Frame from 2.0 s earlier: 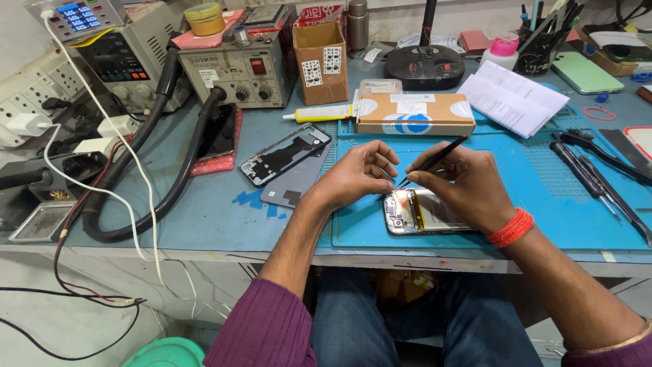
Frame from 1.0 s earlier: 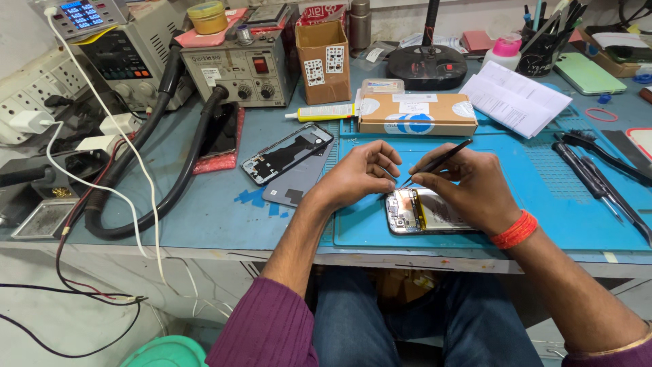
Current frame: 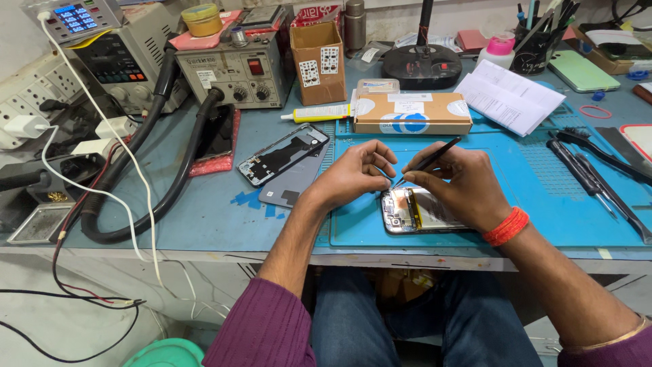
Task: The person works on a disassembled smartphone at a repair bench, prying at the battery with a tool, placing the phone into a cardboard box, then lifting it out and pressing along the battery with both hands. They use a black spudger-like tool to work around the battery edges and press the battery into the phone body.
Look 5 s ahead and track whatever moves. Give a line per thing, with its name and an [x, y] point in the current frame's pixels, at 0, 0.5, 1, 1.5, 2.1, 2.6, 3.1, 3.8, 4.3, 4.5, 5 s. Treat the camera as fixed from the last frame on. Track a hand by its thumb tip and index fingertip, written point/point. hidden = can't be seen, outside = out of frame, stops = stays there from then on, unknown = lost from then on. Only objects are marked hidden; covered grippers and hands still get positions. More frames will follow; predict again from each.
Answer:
right hand: [409, 177]/[412, 170] [410, 179]/[413, 170] [410, 179]/[414, 170] [409, 179]/[414, 170] [410, 178]/[413, 170] [410, 178]/[414, 168] [412, 178]/[415, 169] [420, 167]/[422, 158] [420, 159]/[418, 157] stops

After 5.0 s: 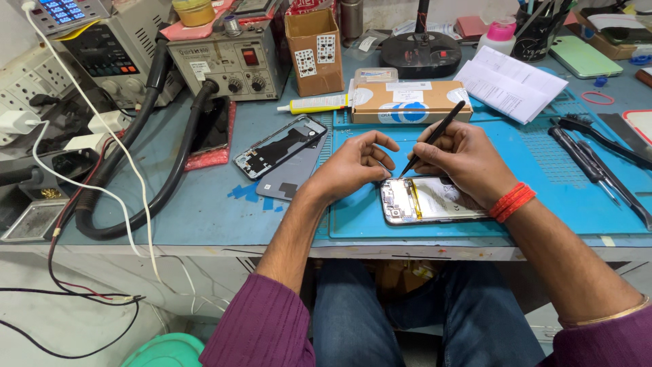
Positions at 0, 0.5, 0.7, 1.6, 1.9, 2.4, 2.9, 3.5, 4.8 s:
black tweezers: [432, 139] [433, 139] [434, 140] [432, 140] [443, 132] [440, 136] [432, 142] [460, 124] [475, 118]
left hand: [385, 176]/[396, 152] [393, 176]/[397, 153] [395, 179]/[399, 154] [392, 181]/[400, 153] [387, 184]/[402, 157] [388, 183]/[400, 158] [391, 183]/[398, 160] [387, 182]/[399, 165] [385, 179]/[389, 177]
right hand: [420, 147]/[416, 147] [421, 149]/[418, 148] [421, 152]/[419, 147] [417, 156]/[418, 148] [425, 145]/[428, 136] [421, 149]/[424, 141] [415, 157]/[416, 152] [439, 132]/[444, 128] [452, 120]/[459, 118]

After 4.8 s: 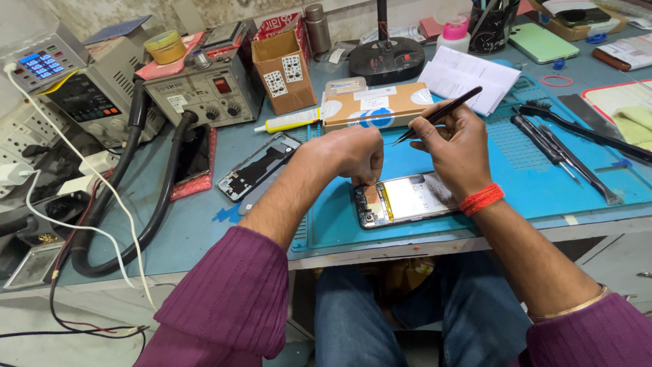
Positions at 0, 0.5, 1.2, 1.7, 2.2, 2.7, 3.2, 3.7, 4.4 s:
black tweezers: [437, 115] [438, 115] [435, 117] [434, 117] [435, 114] [482, 85] [480, 155] [462, 153] [462, 153]
left hand: [362, 183]/[366, 181] [371, 184]/[364, 181] [373, 183]/[367, 180] [373, 181]/[368, 178] [378, 178]/[376, 173] [388, 231]/[383, 176] [386, 231]/[378, 159] [390, 227]/[377, 162] [388, 227]/[374, 174]
right hand: [416, 120]/[423, 117] [414, 122]/[420, 119] [413, 123]/[420, 119] [412, 123]/[419, 120] [412, 124]/[420, 119] [478, 114]/[470, 103] [497, 164]/[496, 150] [494, 176]/[475, 168] [499, 180]/[479, 178]

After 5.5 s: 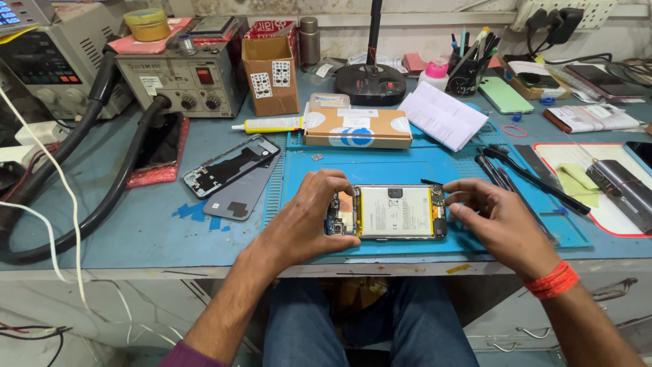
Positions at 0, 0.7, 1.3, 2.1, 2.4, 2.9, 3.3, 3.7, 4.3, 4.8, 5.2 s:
right hand: [453, 208]/[445, 192] [424, 219]/[433, 192] [427, 230]/[430, 188] [430, 216]/[434, 188] [427, 217]/[435, 189] [423, 220]/[435, 188] [418, 226]/[436, 190] stops

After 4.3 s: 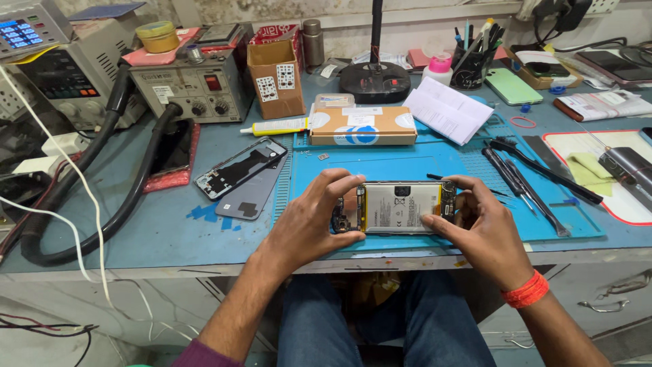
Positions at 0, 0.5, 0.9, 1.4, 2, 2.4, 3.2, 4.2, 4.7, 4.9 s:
right hand: [427, 219]/[444, 184] [427, 219]/[444, 184] [427, 219]/[444, 184] [426, 219]/[442, 183] [435, 216]/[445, 181] [442, 212]/[445, 182] [450, 215]/[440, 186] [446, 213]/[438, 184] stops

